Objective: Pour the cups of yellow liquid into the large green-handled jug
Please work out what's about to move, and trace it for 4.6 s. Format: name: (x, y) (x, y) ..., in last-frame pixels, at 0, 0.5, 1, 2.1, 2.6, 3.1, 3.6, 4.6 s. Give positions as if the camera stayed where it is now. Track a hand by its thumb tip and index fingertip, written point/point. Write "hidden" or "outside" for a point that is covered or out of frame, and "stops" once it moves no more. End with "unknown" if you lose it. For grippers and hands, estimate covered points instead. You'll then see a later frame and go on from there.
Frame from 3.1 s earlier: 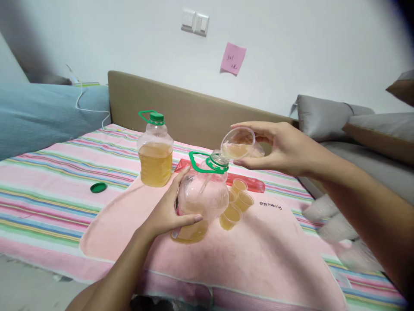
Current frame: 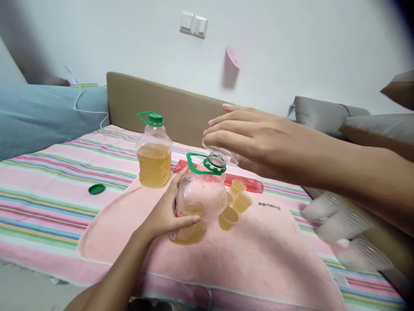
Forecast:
small clear plastic cup: (222, 145) (227, 141) (263, 167) (262, 186) (260, 185) stops
left hand: (202, 219)/(186, 167) (201, 219)/(186, 168) (199, 216)/(183, 168) (192, 212)/(176, 168) (197, 211)/(183, 169) stops
right hand: (223, 161)/(203, 158) (230, 160)/(209, 140) (257, 168)/(264, 153) (261, 190)/(263, 180) (262, 190)/(268, 174) (258, 191)/(270, 174) (260, 191)/(267, 175) (260, 192)/(265, 179)

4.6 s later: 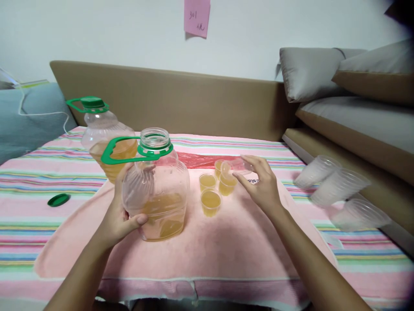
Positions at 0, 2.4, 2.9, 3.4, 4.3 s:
small clear plastic cup: (236, 168) (364, 210) (365, 211) (368, 214) (368, 214)
right hand: (237, 172)/(241, 156) (359, 205)/outside (357, 204)/(402, 199) (388, 188)/(405, 184) (222, 187)/(228, 175)

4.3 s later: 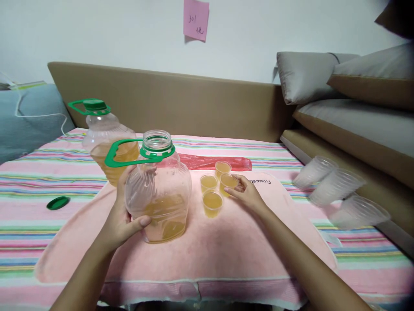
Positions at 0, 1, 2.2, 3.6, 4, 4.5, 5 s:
small clear plastic cup: (228, 185) (240, 178) (201, 143) (200, 133) (200, 131) (199, 128) (197, 126)
left hand: (152, 215)/(137, 166) (151, 214)/(138, 165) (154, 222)/(140, 164) (156, 222)/(141, 163) stops
right hand: (223, 188)/(228, 176) (234, 178)/(239, 167) (179, 139)/(182, 124) (169, 146)/(172, 119) (172, 148)/(175, 117) (171, 149)/(171, 116) (169, 151)/(163, 116)

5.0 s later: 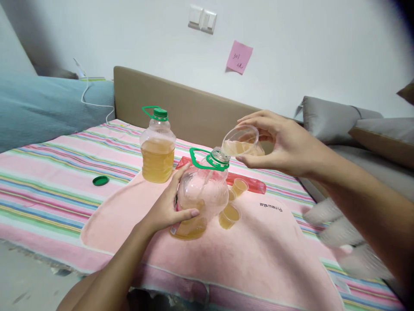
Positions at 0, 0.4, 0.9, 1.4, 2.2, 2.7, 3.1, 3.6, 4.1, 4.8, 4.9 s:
small clear plastic cup: (243, 145) (243, 144) (243, 143) (243, 139) (231, 138) (224, 142) (225, 140) (231, 136) (264, 172) (258, 202) (258, 204)
right hand: (236, 162)/(231, 136) (236, 163)/(229, 136) (237, 162)/(227, 135) (235, 162)/(224, 138) (226, 160)/(215, 146) (212, 152)/(204, 153) (224, 139)/(210, 140) (233, 151)/(212, 134) (259, 172)/(263, 155) (253, 205)/(255, 190) (250, 208)/(258, 194)

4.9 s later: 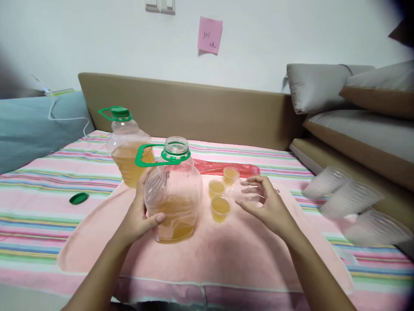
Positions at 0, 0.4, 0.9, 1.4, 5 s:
small clear plastic cup: (245, 194) (235, 191) (233, 194) (233, 192) hidden
right hand: (235, 200)/(244, 182) (231, 200)/(239, 178) (232, 198)/(241, 179) (233, 198)/(241, 178) (326, 281)/(316, 247)

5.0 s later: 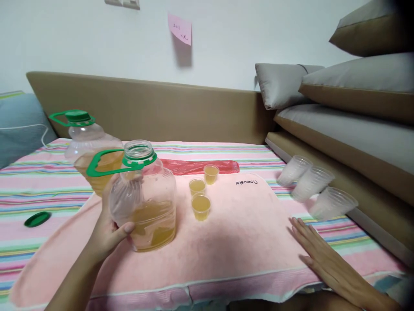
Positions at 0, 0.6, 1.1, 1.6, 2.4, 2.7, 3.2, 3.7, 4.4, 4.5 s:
small clear plastic cup: (211, 175) (211, 175) (211, 175) (210, 176) (211, 174) (209, 166) (183, 146) (153, 147) (145, 152) (144, 151)
left hand: (137, 217)/(124, 176) (138, 219)/(128, 176) (140, 220)/(131, 176) (139, 224)/(129, 175) (138, 226)/(126, 177) (138, 231)/(127, 177) (142, 232)/(128, 177) (145, 231)/(130, 176) stops

